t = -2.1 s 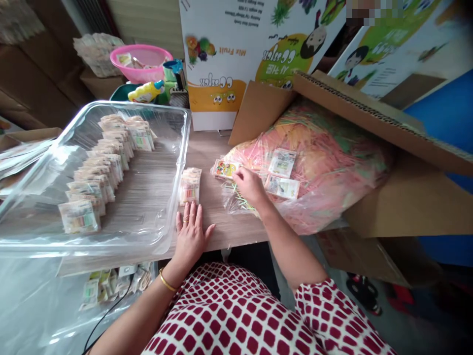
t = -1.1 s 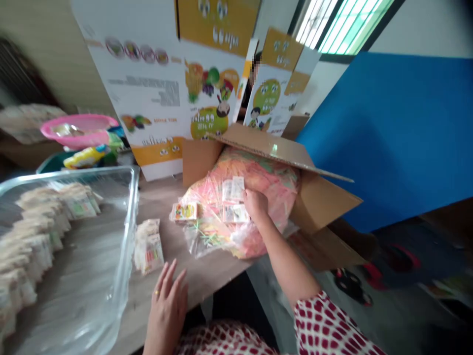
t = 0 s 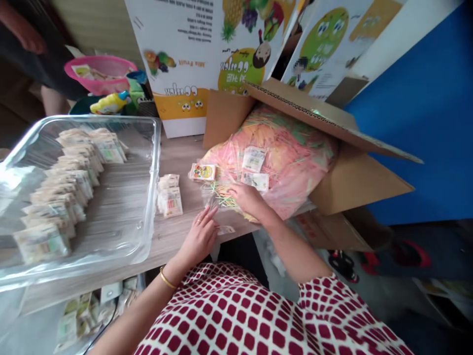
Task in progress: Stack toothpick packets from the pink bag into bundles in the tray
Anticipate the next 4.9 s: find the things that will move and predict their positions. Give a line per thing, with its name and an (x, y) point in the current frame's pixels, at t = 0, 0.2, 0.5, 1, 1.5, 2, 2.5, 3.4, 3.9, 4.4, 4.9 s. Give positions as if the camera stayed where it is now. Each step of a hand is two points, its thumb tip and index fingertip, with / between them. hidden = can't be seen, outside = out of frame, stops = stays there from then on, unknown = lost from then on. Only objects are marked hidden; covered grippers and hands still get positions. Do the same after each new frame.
small clear printed packet: (225, 229) (224, 226) (223, 227) (223, 229) (221, 227) (206, 203) (207, 197) (215, 198) (217, 199) (218, 197) (215, 202)
bunch of thin colored sticks: hidden hidden hidden hidden (224, 188) (232, 178) (233, 179) (233, 179) (229, 187) (222, 191) (215, 202)
left hand: (215, 231)/(220, 231) (216, 227)/(219, 226) (216, 228)/(219, 229) (217, 229)/(219, 230) (215, 227)/(220, 226) (205, 205)/(209, 203) (208, 198)/(211, 199) (212, 201)/(217, 200) (212, 202)/(218, 199) (211, 200)/(217, 197) (211, 198)/(217, 193)
right hand: (232, 190)/(227, 193) (219, 187)/(214, 187) (224, 183)/(223, 181) (222, 189)/(220, 185) (226, 187)/(223, 185) (226, 170)/(225, 176) (224, 169)/(229, 181) (239, 160)/(235, 181) (224, 173)/(214, 191) (224, 175)/(208, 185) (218, 178)/(208, 190)

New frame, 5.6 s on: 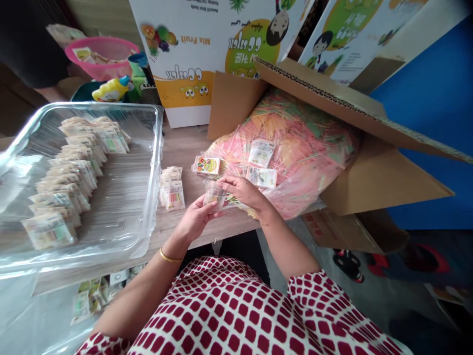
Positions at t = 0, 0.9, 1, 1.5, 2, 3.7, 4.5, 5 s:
small clear printed packet: (214, 195) (174, 196) stops
small clear printed packet: (261, 152) (261, 152) (261, 152) (261, 152) (281, 141) (196, 198) (203, 191) (209, 186)
bunch of thin colored sticks: (214, 196) (174, 198) stops
bunch of thin colored sticks: hidden hidden hidden hidden hidden (240, 159) (234, 172) (238, 170)
left hand: (219, 202)/(220, 195) (199, 222)/(187, 204) (199, 221)/(187, 203) (198, 224)/(192, 209) (197, 218)/(199, 207) (194, 200)/(197, 201) (202, 196)/(206, 196) (210, 189)/(212, 190)
right hand: (216, 184)/(212, 188) (181, 178)/(180, 179) (203, 169)/(203, 172) (266, 158)/(271, 163) (280, 150)/(276, 158) (232, 158)/(230, 164) (229, 172)/(233, 168) (231, 166)/(231, 178)

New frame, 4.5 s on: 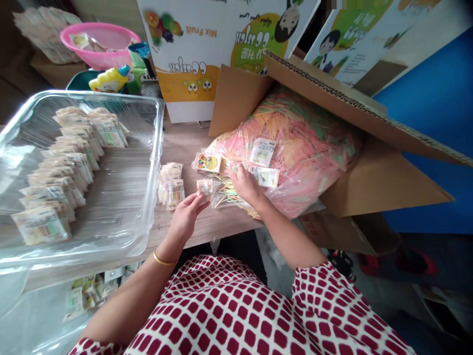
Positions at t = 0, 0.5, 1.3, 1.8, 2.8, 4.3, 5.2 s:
small clear printed packet: (205, 188) (211, 184) (215, 184) (216, 184) (219, 185) (224, 184) (227, 187)
bunch of thin colored sticks: (236, 171) (241, 169) (225, 180) (228, 182) (228, 185) (236, 176) (232, 180)
left hand: (204, 194)/(207, 194) (213, 187)/(214, 188) (214, 189)/(218, 186) (216, 189)/(218, 189) (215, 191)/(218, 191) (220, 188)/(224, 188) (220, 190)/(224, 192)
right hand: (232, 170)/(235, 166) (235, 164)/(233, 177) (222, 185)/(220, 179) (220, 184)/(219, 182) (220, 188)/(220, 189) (234, 163)/(214, 173) (236, 160)/(215, 169)

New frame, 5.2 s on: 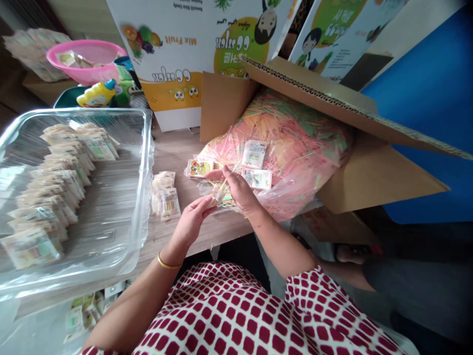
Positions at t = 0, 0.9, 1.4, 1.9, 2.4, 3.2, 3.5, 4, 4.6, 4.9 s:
small clear printed packet: (218, 193) (216, 199) (209, 201) (165, 203) stops
small clear printed packet: (253, 154) (253, 154) (253, 154) (253, 154) (253, 154) (262, 150) (267, 148) (196, 216) (195, 204) (198, 202)
bunch of thin colored sticks: (222, 186) (216, 199) (209, 204) (166, 205) stops
bunch of thin colored sticks: hidden hidden hidden hidden hidden hidden hidden (223, 189) (228, 170) (226, 175)
left hand: (212, 197)/(217, 198) (218, 202)/(221, 198) (212, 209)/(213, 201) (195, 236)/(186, 217) (197, 234)/(189, 215) (202, 237)/(206, 224) (200, 222)/(203, 209) (197, 214)/(201, 210) (192, 206)/(198, 205) (196, 203)/(201, 202)
right hand: (223, 166)/(204, 177) (219, 179)/(207, 181) (212, 189)/(210, 192) (167, 196)/(166, 194) (272, 160)/(271, 166) (264, 155)/(267, 156) (264, 156)/(263, 162) (231, 195)/(227, 193) (225, 176)/(220, 168) (224, 179)/(223, 172)

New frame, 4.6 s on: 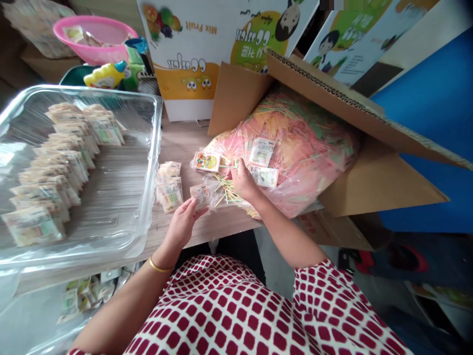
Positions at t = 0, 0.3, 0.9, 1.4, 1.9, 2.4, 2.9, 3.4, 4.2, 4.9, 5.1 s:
small clear printed packet: (201, 195) (205, 194) (210, 190) (215, 192) (218, 192) (216, 195) (215, 197) (201, 196) (169, 196) stops
small clear printed packet: (262, 151) (262, 151) (262, 151) (262, 151) (262, 151) (262, 151) (262, 151) (262, 151) (262, 151) (262, 151) (276, 145)
bunch of thin colored sticks: (235, 165) (232, 170) (221, 184) (229, 180) (223, 185) (216, 196) (215, 199) (201, 198) (169, 198) stops
left hand: (199, 197)/(204, 198) (203, 195)/(207, 195) (207, 195)/(212, 191) (210, 193)/(216, 192) (211, 193)/(218, 193) (212, 193)/(217, 190) (217, 203)/(219, 198) (204, 206)/(205, 202) (196, 226)/(187, 206) (197, 230)/(197, 212) (206, 221)/(208, 209)
right hand: (232, 171)/(227, 162) (230, 173)/(229, 166) (214, 192)/(213, 191) (229, 163)/(216, 184) (228, 171)/(210, 175) (225, 176)/(210, 170) (215, 189)/(205, 183) (200, 204)/(190, 186) (179, 182)/(178, 179) (276, 157)/(274, 160) (278, 153)/(278, 157)

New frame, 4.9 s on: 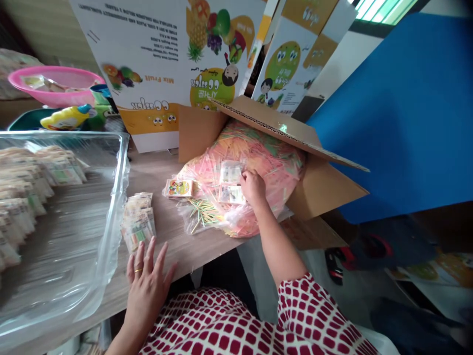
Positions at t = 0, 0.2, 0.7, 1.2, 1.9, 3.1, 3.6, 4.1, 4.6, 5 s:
small clear printed packet: (231, 173) (237, 167) (168, 238) (164, 233) (172, 222) (173, 222) (171, 223) (167, 232) (167, 235) (163, 225)
bunch of thin colored sticks: hidden hidden hidden hidden hidden (196, 198) (198, 210) (198, 208) (199, 208) (208, 206)
left hand: (171, 264)/(169, 244) (179, 252)/(180, 239) (170, 239)/(172, 236) (169, 231)/(174, 227) (173, 222)/(177, 215) (173, 223)/(175, 217) (172, 224)/(175, 217) (170, 229)/(174, 223) (167, 234)/(172, 227) (163, 227)/(164, 226)
right hand: (241, 176)/(240, 179) (240, 173)/(241, 177) (201, 216)/(196, 215) (198, 207)/(197, 204) (195, 199)/(195, 198) (196, 199)/(195, 200) (189, 222)/(203, 215) (181, 223)/(193, 217) (191, 224)/(194, 219) (203, 200)/(200, 213)

